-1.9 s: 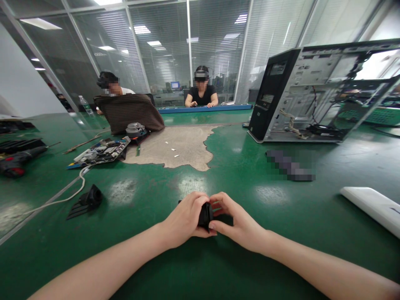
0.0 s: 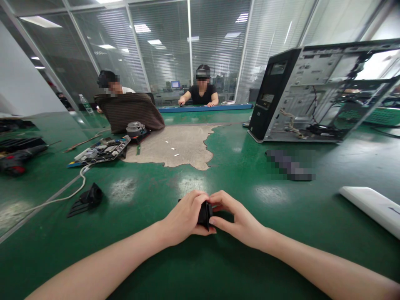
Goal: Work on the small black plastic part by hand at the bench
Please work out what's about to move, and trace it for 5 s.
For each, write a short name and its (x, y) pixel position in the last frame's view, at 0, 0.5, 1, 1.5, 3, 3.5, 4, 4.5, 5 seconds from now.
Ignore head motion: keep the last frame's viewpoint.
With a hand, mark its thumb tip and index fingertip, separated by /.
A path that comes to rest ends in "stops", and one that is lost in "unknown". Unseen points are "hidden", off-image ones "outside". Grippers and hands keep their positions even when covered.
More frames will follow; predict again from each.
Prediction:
right hand: (212, 221)/(208, 206) (212, 220)/(208, 206) (213, 224)/(210, 214) (212, 225)/(208, 209) (212, 221)/(210, 212) (212, 224)/(210, 215) (212, 227)/(209, 208) stops

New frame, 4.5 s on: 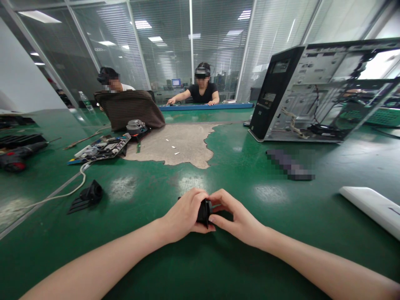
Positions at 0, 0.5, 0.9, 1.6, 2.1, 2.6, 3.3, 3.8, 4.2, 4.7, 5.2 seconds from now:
right hand: (212, 220)/(208, 204) (212, 217)/(208, 203) (212, 222)/(210, 213) (212, 219)/(209, 207) (212, 220)/(209, 211) (210, 220)/(209, 207) (215, 221)/(214, 209) (206, 220)/(209, 209) (212, 223)/(213, 223) (212, 217)/(211, 207) (213, 224)/(209, 215)

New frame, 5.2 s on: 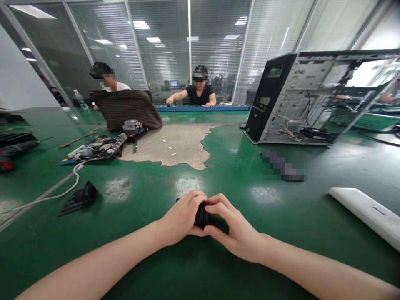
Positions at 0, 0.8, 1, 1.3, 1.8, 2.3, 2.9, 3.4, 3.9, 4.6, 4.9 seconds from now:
right hand: (209, 224)/(205, 215) (210, 213)/(207, 211) (208, 214)/(206, 209) (210, 221)/(206, 214) (209, 223)/(204, 214) (208, 218)/(205, 210) (208, 218)/(204, 210) (209, 219)/(205, 206) (211, 221)/(206, 215) (208, 220)/(206, 206) (209, 224)/(204, 216)

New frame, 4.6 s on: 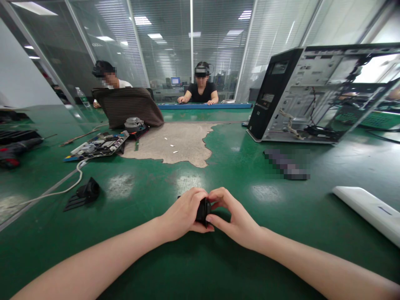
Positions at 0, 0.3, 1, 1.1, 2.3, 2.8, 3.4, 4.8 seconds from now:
right hand: (210, 217)/(208, 203) (211, 221)/(206, 213) (212, 220)/(208, 216) (211, 217)/(208, 205) (211, 215)/(209, 206) (212, 218)/(209, 209) (210, 218)/(208, 206) (210, 222)/(206, 205)

